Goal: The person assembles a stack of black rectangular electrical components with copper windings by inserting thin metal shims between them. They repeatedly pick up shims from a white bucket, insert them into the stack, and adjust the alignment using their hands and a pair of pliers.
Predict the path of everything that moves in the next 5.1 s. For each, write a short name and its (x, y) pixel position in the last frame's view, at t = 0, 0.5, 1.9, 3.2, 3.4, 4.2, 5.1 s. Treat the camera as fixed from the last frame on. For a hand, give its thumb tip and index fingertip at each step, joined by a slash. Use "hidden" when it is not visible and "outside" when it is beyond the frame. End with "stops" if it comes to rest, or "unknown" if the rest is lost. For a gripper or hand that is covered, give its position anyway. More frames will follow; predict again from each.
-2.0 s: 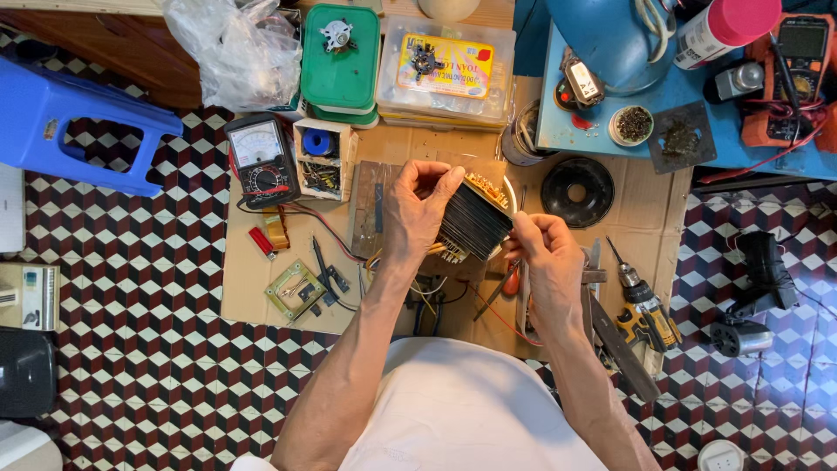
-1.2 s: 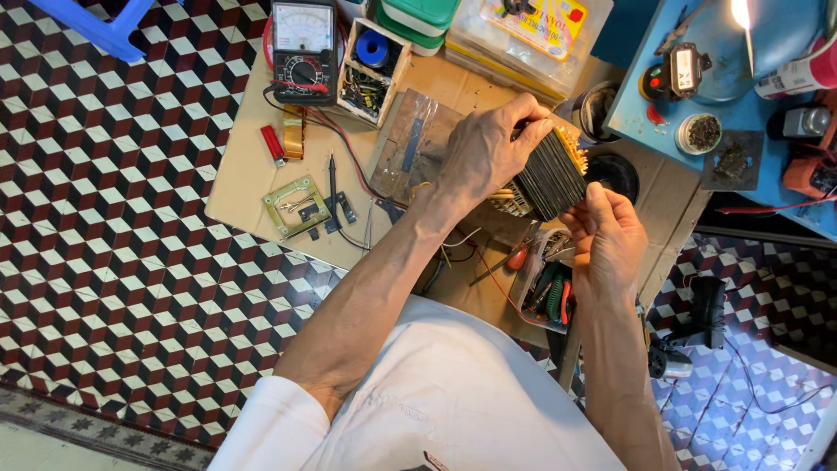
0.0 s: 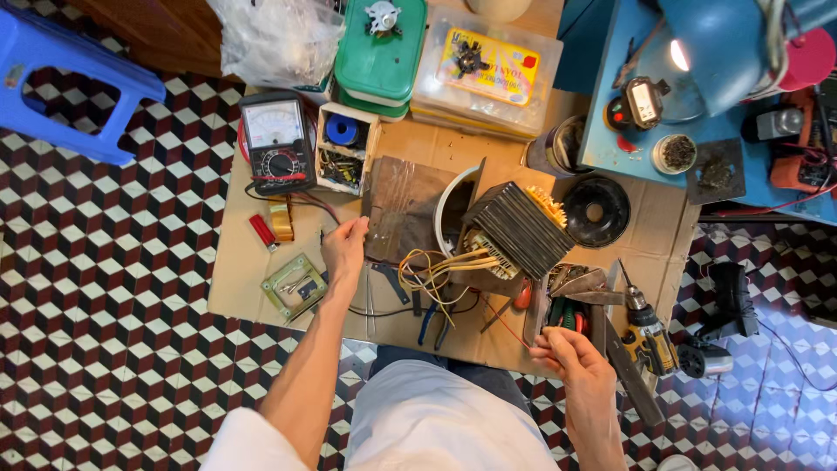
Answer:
thin dark metal shim: (435, 224) (518, 261) (516, 204) (516, 203) (518, 204) (518, 207) hidden
left hand: (366, 219)/(365, 219) (491, 267)/(499, 248) (501, 208)/(496, 192) (499, 208)/(493, 192) (499, 207)/(496, 192) (490, 202)/(495, 189) (529, 200)/(499, 180)
right hand: (559, 334)/(546, 330) (548, 293)/(544, 265) (543, 228)/(548, 221) (535, 225)/(544, 220) (538, 232)/(546, 224) (540, 229)/(549, 227) (565, 245)/(551, 239)

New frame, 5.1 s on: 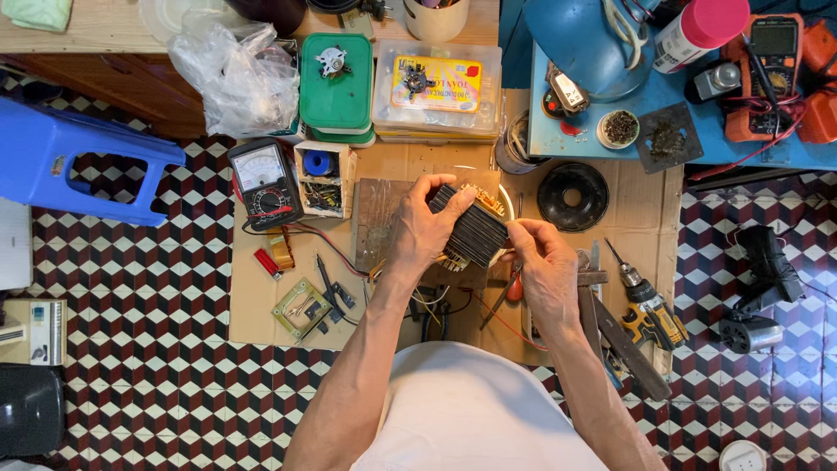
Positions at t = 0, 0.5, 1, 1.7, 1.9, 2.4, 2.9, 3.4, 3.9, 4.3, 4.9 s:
thin dark metal shim: hidden hidden hidden hidden hidden (409, 313) (401, 327) (417, 311) (404, 317) (373, 321) (460, 314)
thin dark metal shim: hidden hidden hidden hidden hidden hidden hidden hidden hidden (358, 318) (463, 312)
thin dark metal shim: hidden hidden hidden hidden hidden hidden hidden hidden hidden (333, 299) (460, 316)
left hand: (471, 193)/(451, 182) (461, 193)/(454, 189) (450, 192)/(451, 185) (516, 248)/(452, 172) (419, 233)/(373, 189) (384, 328)/(398, 302) (387, 321)/(392, 313) (389, 311)/(396, 303) (388, 308)/(393, 305) (344, 333)/(341, 325) (436, 330)/(446, 321)
right hand: (515, 227)/(507, 225) (511, 225)/(506, 228) (504, 228)/(506, 232) (583, 304)/(597, 299) (576, 301)/(591, 293) (548, 371)/(559, 360) (448, 398)/(455, 386) (433, 373)/(438, 363) (431, 383)/(438, 374) (443, 365)/(441, 365) (484, 323)/(472, 311)

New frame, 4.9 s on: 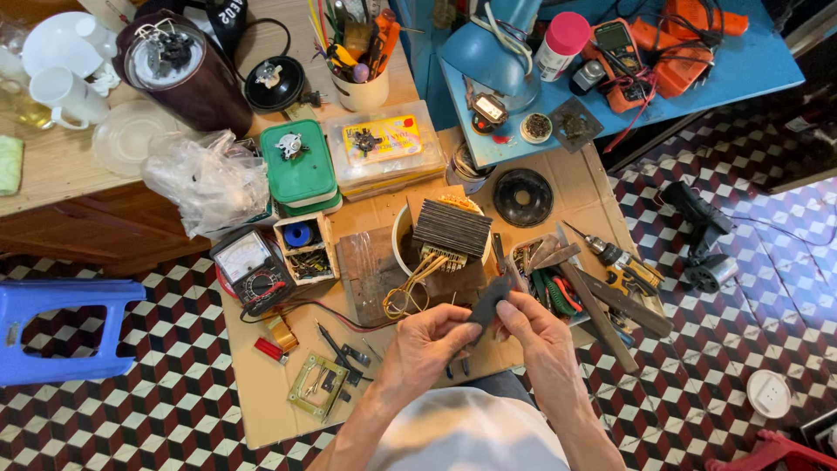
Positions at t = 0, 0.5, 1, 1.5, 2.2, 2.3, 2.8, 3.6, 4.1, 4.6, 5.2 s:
transformer with black laminated core and copper windings: (452, 230) (452, 230) (452, 230) (469, 220) (467, 222) (468, 222) (470, 220) (468, 212) stops
thin dark metal shim: (488, 306) (484, 207) (479, 218) (477, 167) (458, 185) (462, 181) (471, 181) (464, 226) (459, 224) (470, 239) (480, 230)
thin dark metal shim: (488, 306) (482, 209) (478, 186) (475, 168) (457, 187) (461, 183) (470, 182) (461, 233) (457, 229) (462, 242) (464, 244)
thin dark metal shim: (488, 306) (486, 206) (481, 182) (478, 165) (456, 188) stops
left hand: (473, 326)/(477, 319) (463, 222)/(455, 212) (470, 234)/(459, 217) (453, 238)/(418, 209) (454, 238)/(425, 222) (452, 235)/(425, 221) (437, 228)/(421, 220) (438, 218)/(438, 210) (437, 221)/(436, 211) (449, 230)/(448, 221) (444, 237)/(449, 235)
right hand: (508, 308)/(494, 306) (515, 226)/(511, 211) (465, 231)/(465, 212) (476, 184)/(486, 172) (475, 190)/(473, 190) (478, 186)/(478, 187) (486, 186)/(485, 193) (481, 232)/(477, 234) (480, 233)/(478, 232) (491, 241)/(480, 240) (500, 253)/(488, 257)

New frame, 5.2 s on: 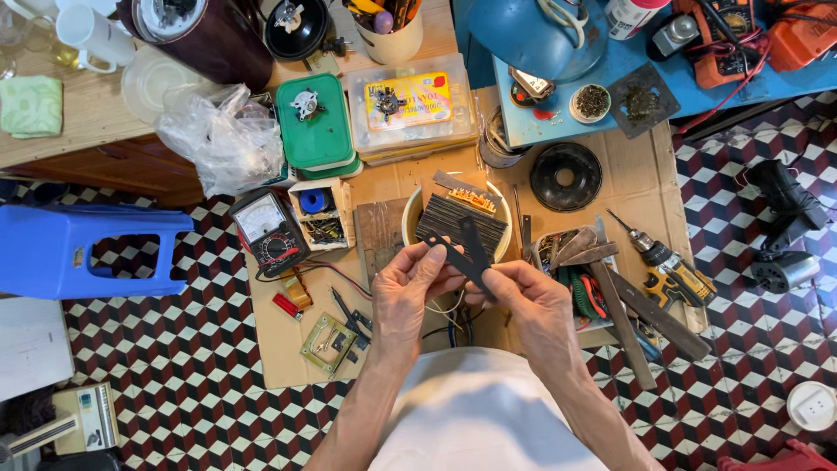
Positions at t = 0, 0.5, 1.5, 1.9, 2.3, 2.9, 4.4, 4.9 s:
thin dark metal shim: (475, 249) (528, 207) (464, 202) (462, 202) (457, 203) (470, 210) hidden hidden
thin dark metal shim: (456, 259) (459, 247) (458, 244) (457, 244) (455, 244) (455, 247) (462, 245) (484, 217)
left hand: (433, 251)/(441, 246) (449, 225)/(436, 232) (437, 204)/(434, 202) (440, 206)/(434, 203) (437, 204)/(433, 202) (440, 199)/(436, 200) (437, 214)/(434, 200) (426, 204)/(430, 204)
right hand: (496, 275)/(483, 275) (534, 240)/(531, 228) (491, 224)/(486, 203) (488, 224)/(481, 204) (487, 230)/(479, 206) (497, 224)/(496, 202) (485, 270)/(489, 277) (508, 244)/(505, 230)

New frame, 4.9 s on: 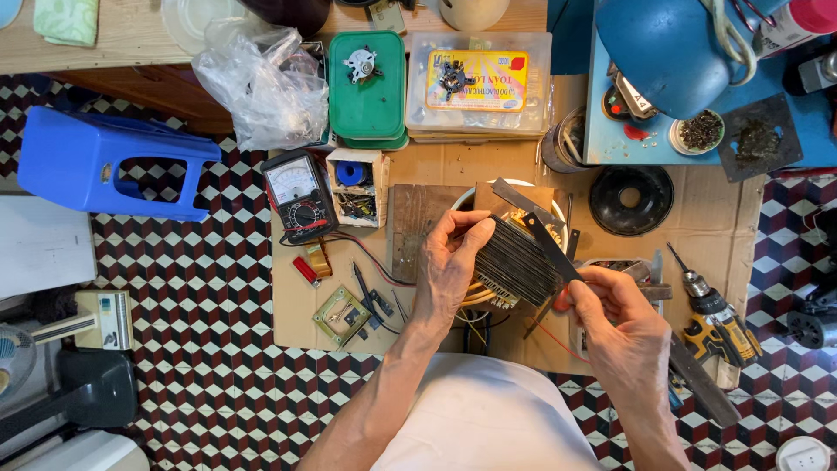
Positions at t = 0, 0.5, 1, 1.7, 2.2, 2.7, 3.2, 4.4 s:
transformer with black laminated core and copper windings: (515, 259) (520, 256) (516, 256) (572, 253) (583, 258) (581, 257) (579, 258) (568, 281)
thin dark metal shim: (552, 250) (534, 245) (533, 245) (625, 250) (591, 255) (584, 248) (581, 249) (562, 251)
left hand: (487, 224)/(489, 219) (488, 225)/(491, 219) (487, 226)/(489, 220) (546, 245)/(498, 193) (563, 246)/(503, 199) (564, 246)/(499, 200) (564, 247)/(501, 201) (548, 243)/(501, 204)
right hand: (575, 290)/(574, 272) (561, 279)/(562, 261) (558, 279)/(562, 260) (623, 279)/(626, 271) (597, 278)/(600, 265) (589, 275)/(593, 264) (591, 274)/(594, 261) (580, 288)/(581, 259)

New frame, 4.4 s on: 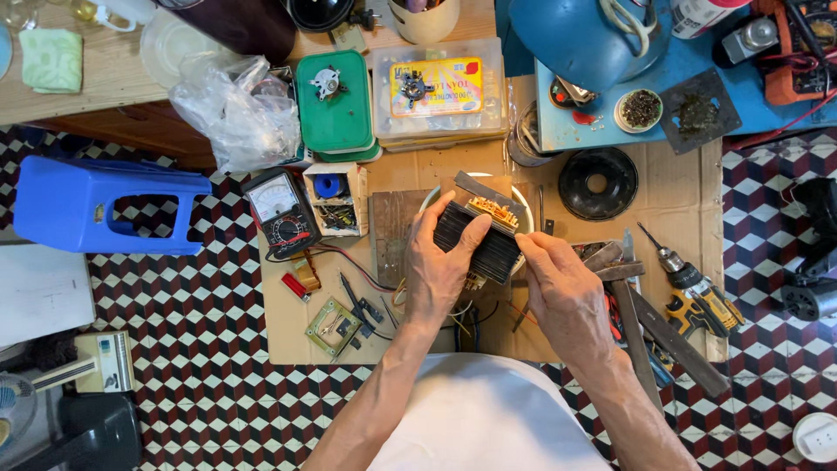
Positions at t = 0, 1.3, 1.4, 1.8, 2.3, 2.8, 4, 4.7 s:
thin dark metal shim: (488, 195) (488, 195) (488, 195) (488, 195) (476, 191) (493, 185) (526, 230) (578, 248)
thin gray metal shim: hidden hidden hidden hidden (475, 189) (494, 183) (475, 255) (467, 261)
left hand: (489, 223)/(449, 195) (470, 204)/(450, 199) (469, 206)/(448, 199) (374, 190)/(386, 178) (399, 257)/(408, 247) (422, 222)/(430, 210) (469, 262)/(481, 280) (508, 258)/(429, 190)
right hand: (525, 262)/(520, 234) (528, 233)/(522, 227) (529, 236)/(519, 230) (572, 206)/(561, 206) (507, 204)/(513, 196) (519, 202)/(520, 205) (548, 265)/(547, 256) (548, 260)/(555, 257)

